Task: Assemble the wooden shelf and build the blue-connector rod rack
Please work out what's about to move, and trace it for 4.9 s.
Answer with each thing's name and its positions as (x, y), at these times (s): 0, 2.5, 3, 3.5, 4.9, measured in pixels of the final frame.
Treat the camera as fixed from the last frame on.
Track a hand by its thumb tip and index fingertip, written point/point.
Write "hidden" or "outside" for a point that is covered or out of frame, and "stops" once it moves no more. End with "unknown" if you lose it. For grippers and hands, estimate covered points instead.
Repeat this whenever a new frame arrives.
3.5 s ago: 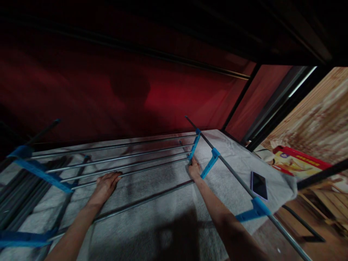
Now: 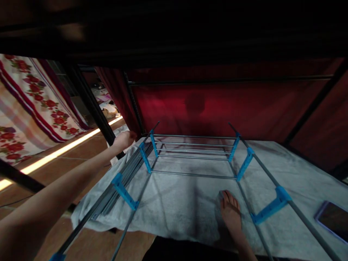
gray metal rod: hidden (170, 135) (182, 175) (185, 183) (181, 183)
right hand: (225, 202)/(222, 193) (224, 200)/(221, 190) (225, 200)/(222, 190) (230, 183)/(232, 182) (233, 178)/(234, 180)

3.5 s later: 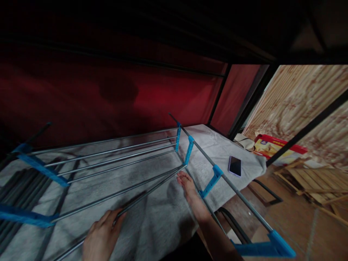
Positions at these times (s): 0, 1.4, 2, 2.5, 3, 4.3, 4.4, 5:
gray metal rod: (129, 205) (122, 210) (142, 198) (138, 198) (136, 189) (138, 169) (130, 170) (104, 171)
left hand: (122, 216)/(122, 212) (111, 220)/(116, 214) (79, 238)/(79, 227) (50, 233)/(40, 243) (39, 216)/(41, 222) unknown
right hand: (181, 176)/(182, 174) (182, 171)/(183, 172) (185, 180)/(186, 178) (186, 180)/(187, 179) (187, 173)/(187, 173) (186, 160)/(188, 158) (186, 158)/(188, 157) (184, 152)/(185, 151)

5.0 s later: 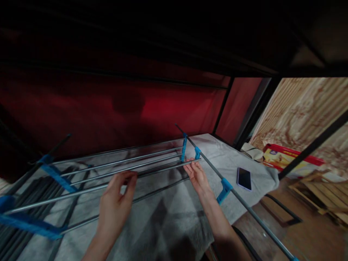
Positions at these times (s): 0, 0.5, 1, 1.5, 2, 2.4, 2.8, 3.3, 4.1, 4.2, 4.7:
gray metal rod: (117, 182) (128, 178) (134, 176) (135, 175) (136, 174) (136, 174) (136, 174) (135, 173) (129, 174) (127, 175) (133, 175)
left hand: (137, 180)/(136, 176) (196, 162)/(196, 162) (195, 161)/(194, 162) (193, 159)/(194, 161) (193, 158)/(193, 158) (193, 156)/(193, 157) (193, 156)/(192, 159) (193, 157)/(192, 158) (194, 157)/(193, 159) (195, 158)/(193, 158) (123, 173)/(121, 165)
right hand: (192, 163)/(193, 162) (190, 164)/(190, 163) (193, 165)/(192, 168) (198, 157)/(194, 150) (196, 159)/(194, 154) (195, 157)/(193, 153) (196, 157)/(194, 153) (196, 158)/(193, 154) (196, 159)/(194, 154) (196, 159)/(194, 154) (199, 159)/(195, 155)

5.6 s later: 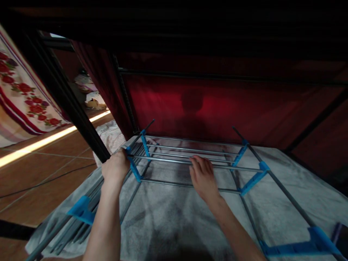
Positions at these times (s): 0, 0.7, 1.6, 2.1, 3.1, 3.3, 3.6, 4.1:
gray metal rod: (194, 163) (198, 165) (181, 161) hidden (173, 159) (176, 160) (190, 161) (195, 162)
right hand: (192, 169)/(189, 160) (168, 164)/(169, 165) (182, 171)/(176, 164) (258, 183)/(265, 175) (259, 173)/(259, 169) (259, 174)/(259, 169) (253, 180)/(264, 172) (219, 214)/(217, 201)

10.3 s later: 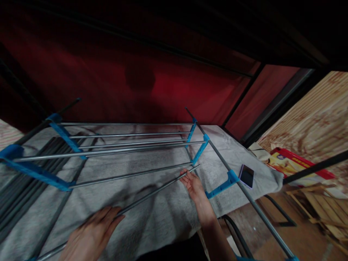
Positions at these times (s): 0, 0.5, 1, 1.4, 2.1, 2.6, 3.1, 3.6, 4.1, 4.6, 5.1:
gray metal rod: (136, 203) (136, 192) (129, 195) (136, 188) (138, 181) (138, 178) (136, 176) (131, 174) (129, 173) (128, 172) (126, 173)
left hand: (118, 218)/(122, 212) (120, 200)/(122, 199) (120, 201)/(121, 198) (117, 201)/(120, 196) (122, 191)/(122, 187) unknown
right hand: (188, 171)/(187, 172) (191, 172)/(191, 171) (187, 169)/(188, 169) (185, 165)/(185, 166) (185, 161)/(185, 160) (185, 160)/(185, 160) (185, 159)/(186, 159) (197, 164)/(199, 162) (195, 160)/(196, 158) stops

